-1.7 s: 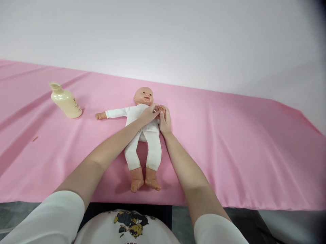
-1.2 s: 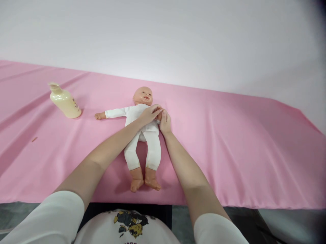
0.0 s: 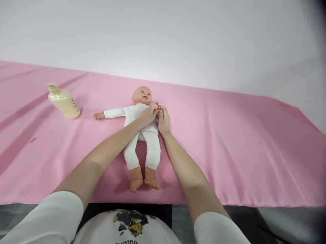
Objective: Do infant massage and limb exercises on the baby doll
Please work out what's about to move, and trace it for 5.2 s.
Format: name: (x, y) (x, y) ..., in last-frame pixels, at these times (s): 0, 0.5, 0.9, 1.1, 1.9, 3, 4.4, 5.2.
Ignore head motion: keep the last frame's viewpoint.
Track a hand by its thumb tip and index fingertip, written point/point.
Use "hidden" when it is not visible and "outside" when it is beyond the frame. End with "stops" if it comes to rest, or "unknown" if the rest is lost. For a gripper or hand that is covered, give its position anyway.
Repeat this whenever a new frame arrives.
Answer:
left hand: (157, 110)/(160, 105) (157, 109)/(160, 107) (159, 111)/(161, 108) (158, 110)/(161, 107) (160, 112)/(163, 110) (159, 113)/(162, 108) (157, 112)/(164, 112) (159, 109)/(163, 110)
right hand: (161, 110)/(157, 105) (155, 113)/(157, 108) (155, 112)/(157, 109) (155, 114)/(158, 108) (157, 110)/(153, 109) (165, 109)/(156, 108) (154, 114)/(153, 111) (161, 109)/(152, 111)

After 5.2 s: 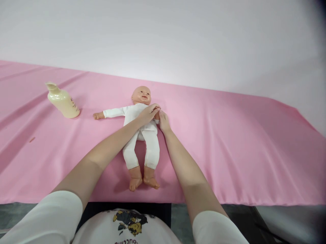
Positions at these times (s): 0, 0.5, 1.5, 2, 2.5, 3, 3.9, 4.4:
left hand: (159, 109)/(162, 110) (159, 113)/(160, 111) (159, 110)/(160, 109) (158, 109)/(160, 111) (158, 109)/(161, 110) (157, 114)/(160, 118) (106, 118)/(105, 114) (118, 101)/(116, 95)
right hand: (160, 109)/(151, 110) (161, 109)/(153, 110) (160, 109)/(152, 111) (153, 115)/(152, 109) (164, 107)/(154, 108) (172, 107)/(169, 108) (163, 114)/(178, 104) (148, 113)/(153, 102)

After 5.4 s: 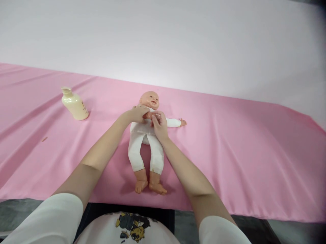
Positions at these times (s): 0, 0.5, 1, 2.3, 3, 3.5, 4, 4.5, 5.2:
left hand: (144, 120)/(145, 119) (149, 117)/(147, 119) (156, 116)/(153, 116) (155, 111)/(150, 113) (161, 122)/(166, 120) (154, 113)/(158, 113) (117, 96)/(120, 98) (111, 104)/(113, 104) (135, 171)/(145, 160)
right hand: (152, 115)/(152, 114) (155, 114)/(153, 112) (146, 120)/(150, 113) (150, 117)/(151, 114) (149, 121)/(152, 120) (149, 118)/(151, 112) (147, 121)/(144, 121) (145, 125)/(142, 124) (135, 188)/(123, 174)

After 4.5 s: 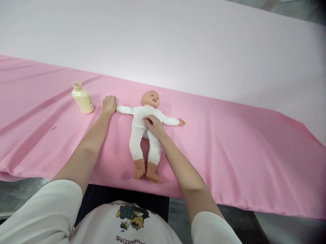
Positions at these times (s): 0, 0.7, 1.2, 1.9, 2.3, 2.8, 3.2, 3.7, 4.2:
baby doll in white outfit: (147, 124) (146, 126) (145, 124) (145, 122) (147, 122) (150, 123) (145, 121) (140, 121) (139, 121)
left hand: (115, 101)/(117, 100) (135, 159)/(144, 151) (133, 171)/(138, 145) (138, 174)/(142, 158) (131, 163)/(135, 144) (133, 143)/(128, 133) (137, 162)/(135, 158) (134, 160)/(134, 159) (137, 166)/(140, 166)
right hand: (145, 120)/(143, 120) (134, 175)/(124, 162) (132, 175)/(129, 149) (135, 168)/(137, 153) (137, 149)/(136, 150) (140, 146)/(138, 139) (146, 139)/(150, 126) (151, 140)/(149, 125) (132, 161)/(125, 143)

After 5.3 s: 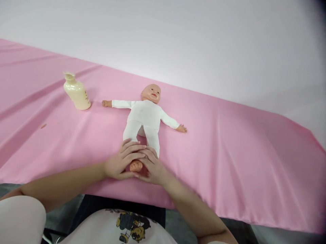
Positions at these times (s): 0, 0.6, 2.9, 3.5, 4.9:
left hand: (137, 176)/(145, 156) (134, 174)/(144, 155) (140, 174)/(144, 164) (138, 172)/(135, 168) (141, 178)/(146, 156)
right hand: (132, 174)/(132, 155) (136, 164)/(132, 157) unknown

